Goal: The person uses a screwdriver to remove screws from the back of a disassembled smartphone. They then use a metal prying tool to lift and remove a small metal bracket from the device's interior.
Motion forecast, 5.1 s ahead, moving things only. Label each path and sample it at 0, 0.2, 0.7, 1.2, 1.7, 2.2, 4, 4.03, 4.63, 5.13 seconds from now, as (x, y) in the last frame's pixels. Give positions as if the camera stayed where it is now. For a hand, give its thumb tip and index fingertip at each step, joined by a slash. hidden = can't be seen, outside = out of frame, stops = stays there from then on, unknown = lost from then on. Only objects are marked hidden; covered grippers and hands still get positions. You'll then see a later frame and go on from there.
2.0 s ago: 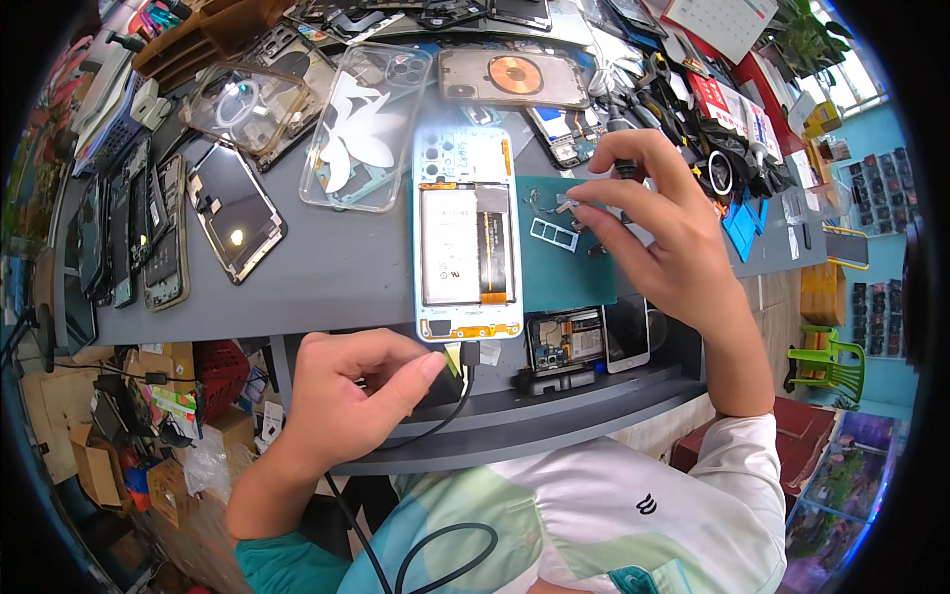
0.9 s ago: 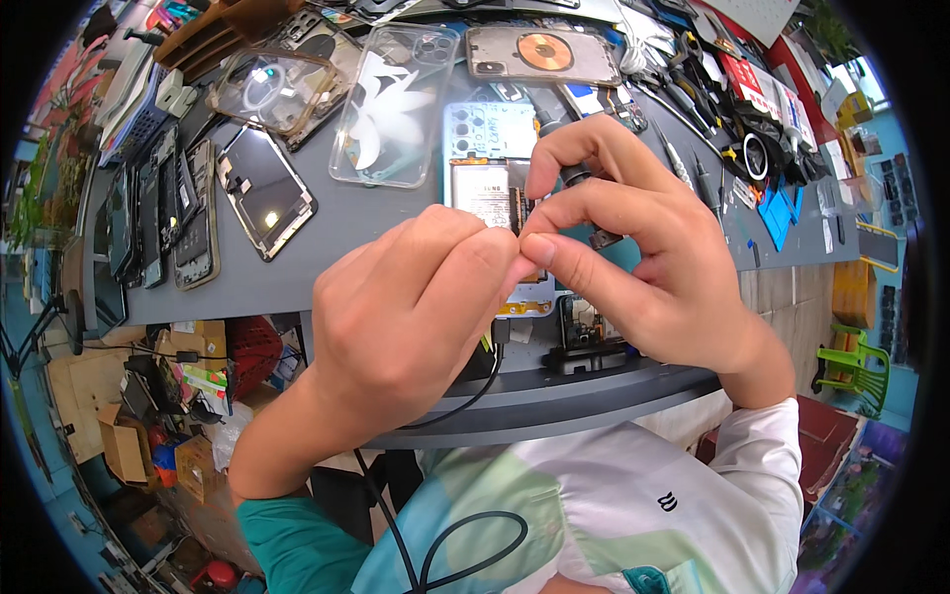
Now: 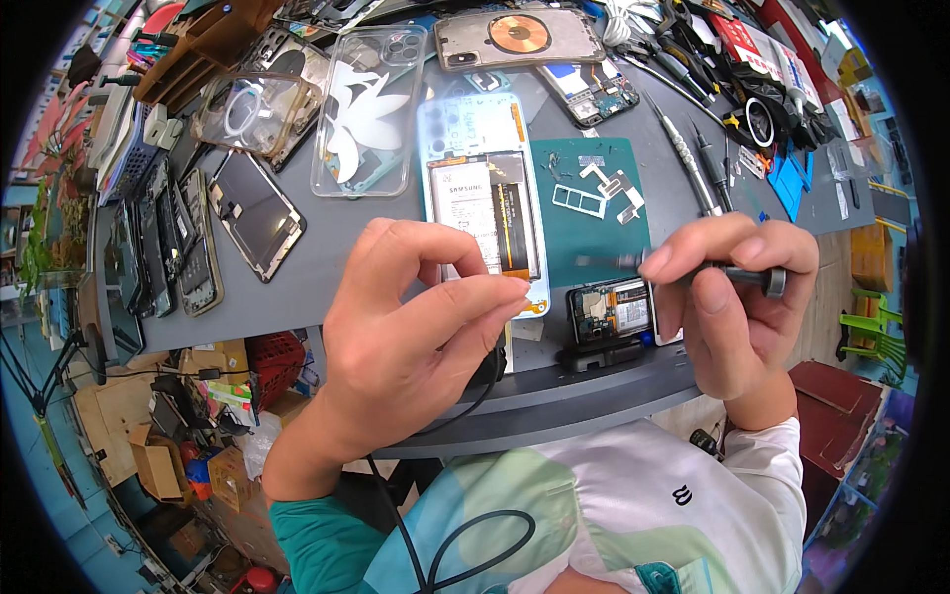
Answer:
black precision screwdriver: (698, 272) (666, 314) (646, 319) (628, 322) (626, 311) (603, 316) (603, 286) (606, 284) (601, 278) (595, 298)
left hand: (495, 303)/(514, 284) (500, 314)/(514, 294) (508, 321)/(526, 298) (513, 318)/(533, 296) (516, 339)/(541, 295) (495, 344)/(541, 301) (501, 320)/(500, 298) (500, 321)/(499, 299) (491, 323)/(497, 298) (486, 328)/(499, 295)
right hand: (698, 304)/(730, 252) (676, 329)/(702, 288) (639, 341)/(651, 310) (600, 349)/(622, 310) (597, 317)/(617, 288) (596, 322)/(605, 297) (559, 321)/(575, 256) (565, 321)/(583, 256) (573, 321)/(557, 229) (557, 328)/(558, 263)

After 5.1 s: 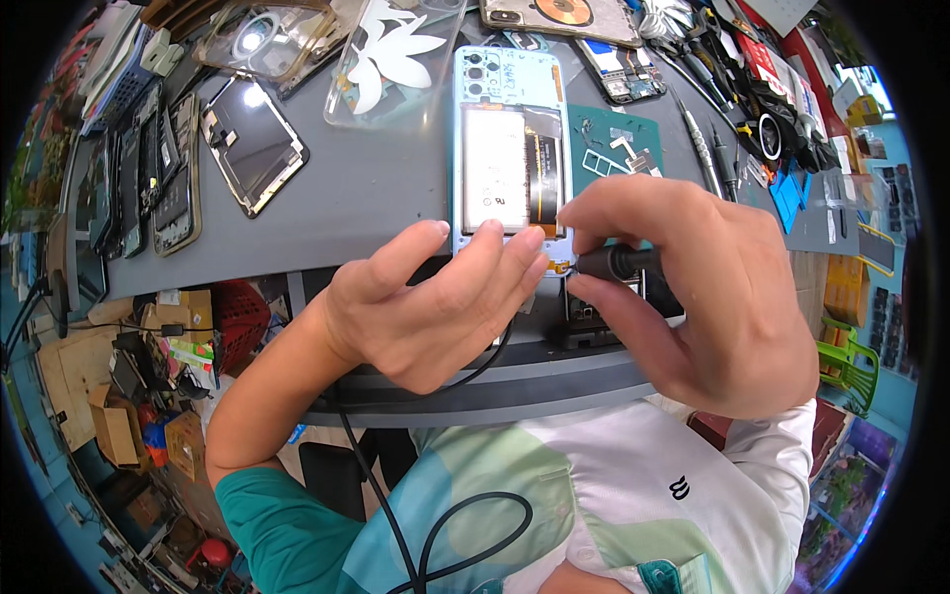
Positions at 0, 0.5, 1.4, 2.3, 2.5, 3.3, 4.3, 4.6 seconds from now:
black precision screwdriver: (623, 261) (711, 229) (754, 173) (748, 199) (706, 256) (667, 276) (628, 256) (576, 243)
left hand: (494, 288)/(511, 255) (478, 284)/(508, 265) (579, 136)/(578, 129) (509, 171)/(540, 131) (512, 243)/(555, 185) (524, 264)/(591, 181) (451, 288)/(560, 193) (439, 287)/(538, 183)
right hand: (575, 292)/(597, 217) (651, 254)/(717, 162) (728, 170)/(780, 131) (712, 212)/(772, 149) (654, 276)/(740, 200) (605, 301)/(673, 237) (597, 266)/(588, 221) (585, 273)/(572, 222)

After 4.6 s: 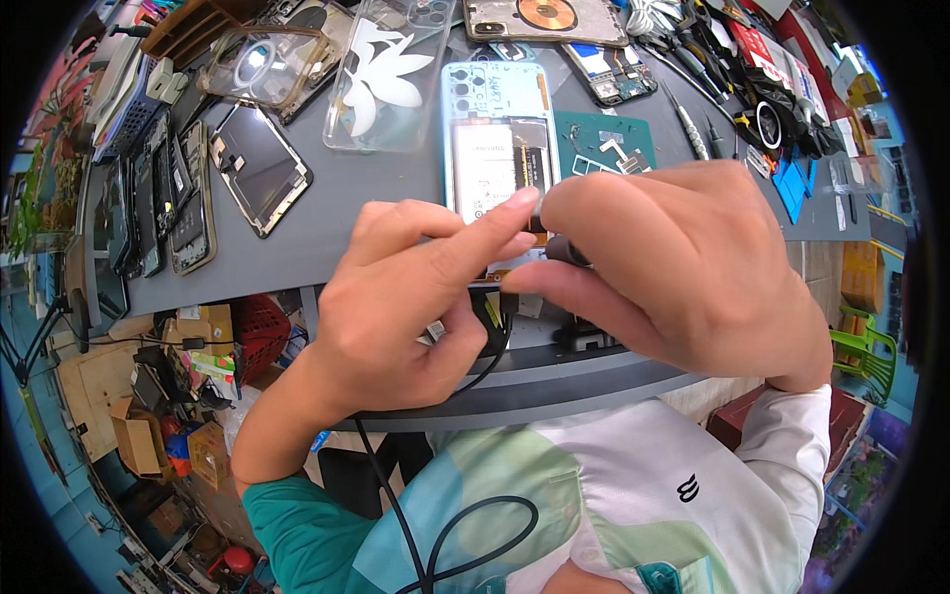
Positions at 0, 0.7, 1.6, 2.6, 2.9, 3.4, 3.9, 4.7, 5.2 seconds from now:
black precision screwdriver: (568, 249) (595, 229) (597, 236) (598, 235) (594, 230) (602, 238) (779, 161) (777, 158) (747, 178)
left hand: (441, 297)/(526, 194) (480, 287)/(491, 269) (483, 290)/(492, 263) (483, 288)/(495, 263) (482, 290)/(494, 262) (477, 286)/(493, 263) (562, 158)/(563, 139) (582, 133)/(576, 121) (471, 195)/(474, 144)
right hand: (581, 279)/(561, 230) (560, 273)/(581, 197) (568, 267)/(565, 199) (578, 270)/(578, 199) (565, 266)/(576, 202) (582, 253)/(600, 199) (756, 153)/(784, 133) (758, 148)/(782, 129) (717, 183)/(753, 139)

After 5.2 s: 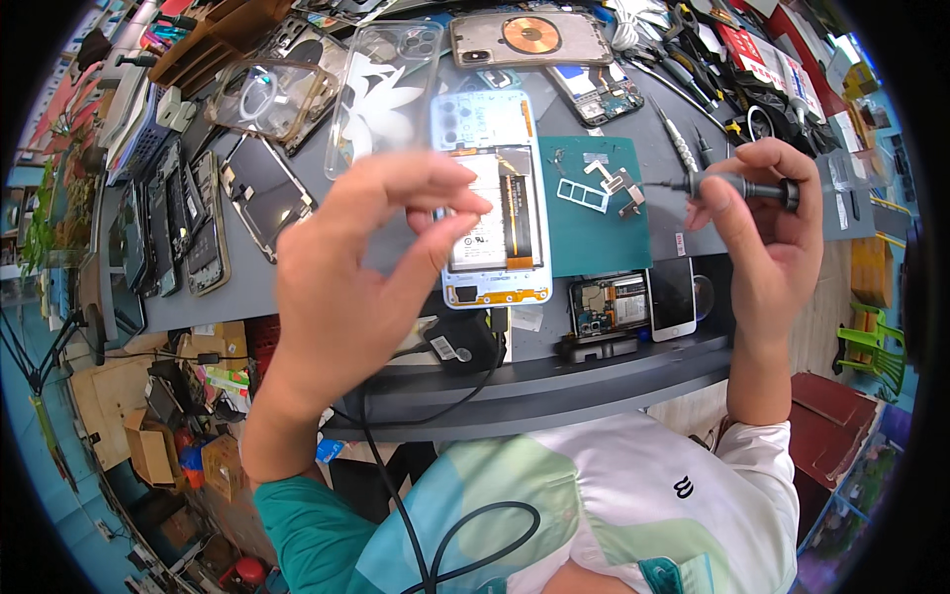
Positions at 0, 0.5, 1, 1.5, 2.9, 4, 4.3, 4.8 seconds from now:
black precision screwdriver: (730, 189) (599, 274) (593, 279) (575, 260) (509, 255) hidden hidden hidden
left hand: (461, 222)/(459, 176) (486, 297)/(494, 230) (496, 298)/(497, 218) (468, 281)/(492, 211) (420, 306)/(438, 269) (443, 311)/(447, 300) (449, 308)/(454, 295) (448, 303)/(454, 291)
right hand: (700, 195)/(736, 148) (564, 299)/(597, 230) (559, 305)/(582, 236) (551, 279)/(547, 225) (519, 282)/(490, 232) (477, 324)/(445, 256) (476, 303)/(471, 263) (470, 294)/(492, 266)

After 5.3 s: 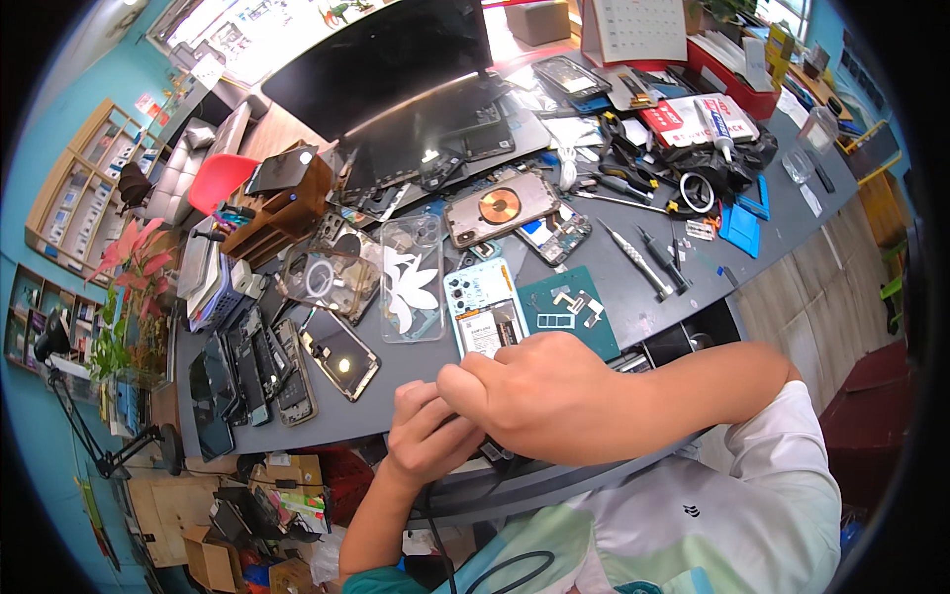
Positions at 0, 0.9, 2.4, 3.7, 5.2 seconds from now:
black precision screwdriver: hidden (654, 274) (652, 284) (538, 388) (467, 379)
left hand: (480, 418)/(478, 408) (510, 302)/(502, 287) (525, 299)/(532, 268) (486, 417)/(449, 345) (435, 404)/(412, 363)
right hand: (487, 413)/(488, 393) (617, 289)/(653, 246) (621, 296)/(651, 255) (523, 411)/(516, 374) (480, 393)/(460, 366)

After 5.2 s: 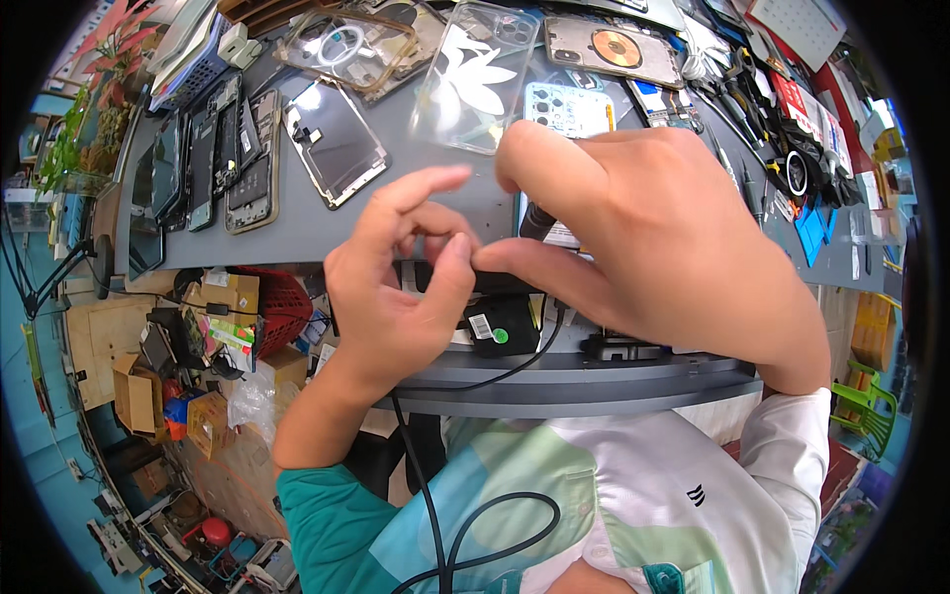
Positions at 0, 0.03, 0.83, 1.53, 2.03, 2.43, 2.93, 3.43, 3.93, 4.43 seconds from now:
black precision screwdriver: (537, 221) (539, 226) (549, 219) (546, 216) (547, 219) (541, 233) hidden hidden hidden (762, 207)
left hand: (456, 242)/(451, 172) (459, 245)/(451, 195) (536, 270)/(543, 291) (537, 271)/(545, 287) (539, 269)/(546, 291) (534, 274)/(545, 290) (527, 272)/(541, 294) (514, 261)/(515, 271) (511, 268)/(507, 273) (581, 173)/(579, 155)
right hand: (541, 248)/(542, 198) (540, 249)/(542, 196) (535, 257)/(544, 188) (531, 244)/(527, 181) (513, 243)/(533, 185) (513, 259)/(536, 204) (517, 269)/(536, 206) (496, 282)/(515, 233) (509, 279)/(535, 241) (721, 200)/(778, 191)

